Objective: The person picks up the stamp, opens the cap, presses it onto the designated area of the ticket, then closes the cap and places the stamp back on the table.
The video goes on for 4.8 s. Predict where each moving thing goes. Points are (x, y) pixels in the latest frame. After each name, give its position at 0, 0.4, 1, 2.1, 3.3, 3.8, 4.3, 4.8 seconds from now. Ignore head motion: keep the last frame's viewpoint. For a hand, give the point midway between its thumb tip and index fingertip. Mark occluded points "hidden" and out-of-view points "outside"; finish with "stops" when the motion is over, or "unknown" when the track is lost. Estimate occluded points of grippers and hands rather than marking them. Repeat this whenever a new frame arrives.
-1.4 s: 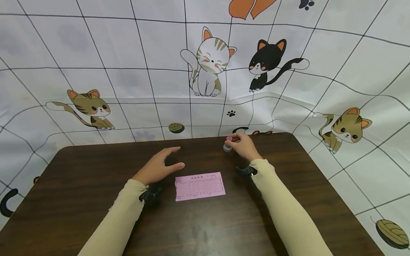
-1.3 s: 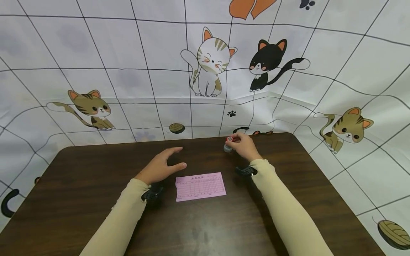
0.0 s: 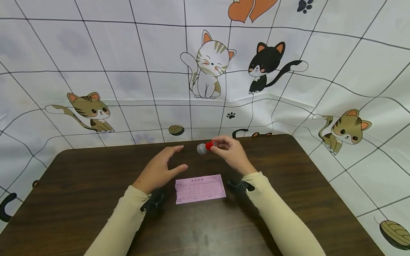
red and gray stamp: (209, 146) (204, 150) (204, 153) (199, 160) stops
round gray stamp cap: (201, 149) (195, 153) (193, 155) (188, 162) stops
left hand: (184, 157) (185, 157) (188, 159) (190, 163) stops
right hand: (209, 145) (205, 149) (204, 153) (198, 160) stops

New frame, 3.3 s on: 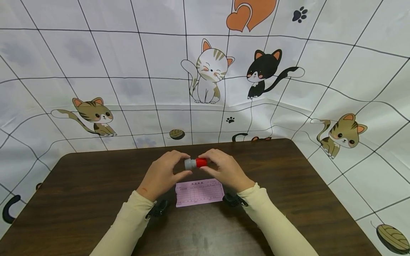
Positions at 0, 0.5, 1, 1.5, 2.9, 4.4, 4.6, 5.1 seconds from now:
red and gray stamp: (201, 163) (200, 163) (200, 164) (200, 164) (199, 166) (209, 152) stops
round gray stamp cap: (188, 164) (188, 165) (188, 165) (188, 165) (187, 166) (171, 155) (168, 155) (158, 157)
left hand: (188, 165) (188, 165) (188, 166) (188, 166) (187, 166) (172, 154) (169, 154) (158, 156)
right hand: (198, 163) (198, 164) (197, 165) (197, 165) (197, 166) (210, 153) stops

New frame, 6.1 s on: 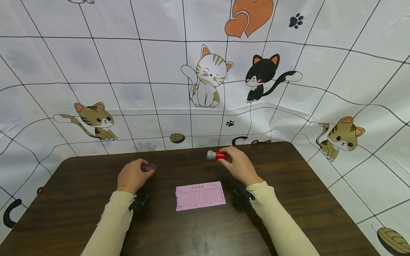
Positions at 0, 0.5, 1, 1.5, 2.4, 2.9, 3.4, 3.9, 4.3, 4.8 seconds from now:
pink paper ticket: (201, 196) (201, 196) (201, 196) (201, 196) (201, 195) (198, 183) (199, 183) (196, 180) (194, 177) (195, 177)
left hand: (149, 167) (149, 170) (148, 171) (149, 168) (182, 186) (181, 181) (184, 182) (182, 180) stops

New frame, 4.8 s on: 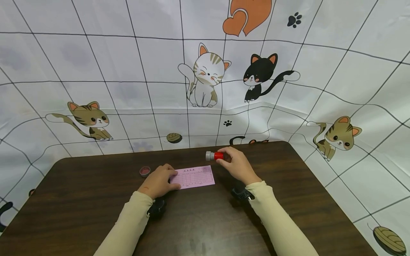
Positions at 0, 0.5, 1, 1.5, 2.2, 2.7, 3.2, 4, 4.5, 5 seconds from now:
red and gray stamp: (215, 156) (212, 156) (210, 157) (208, 161) (207, 169) (207, 173) stops
right hand: (215, 157) (212, 157) (212, 156) (208, 158) (203, 167) (203, 172) stops

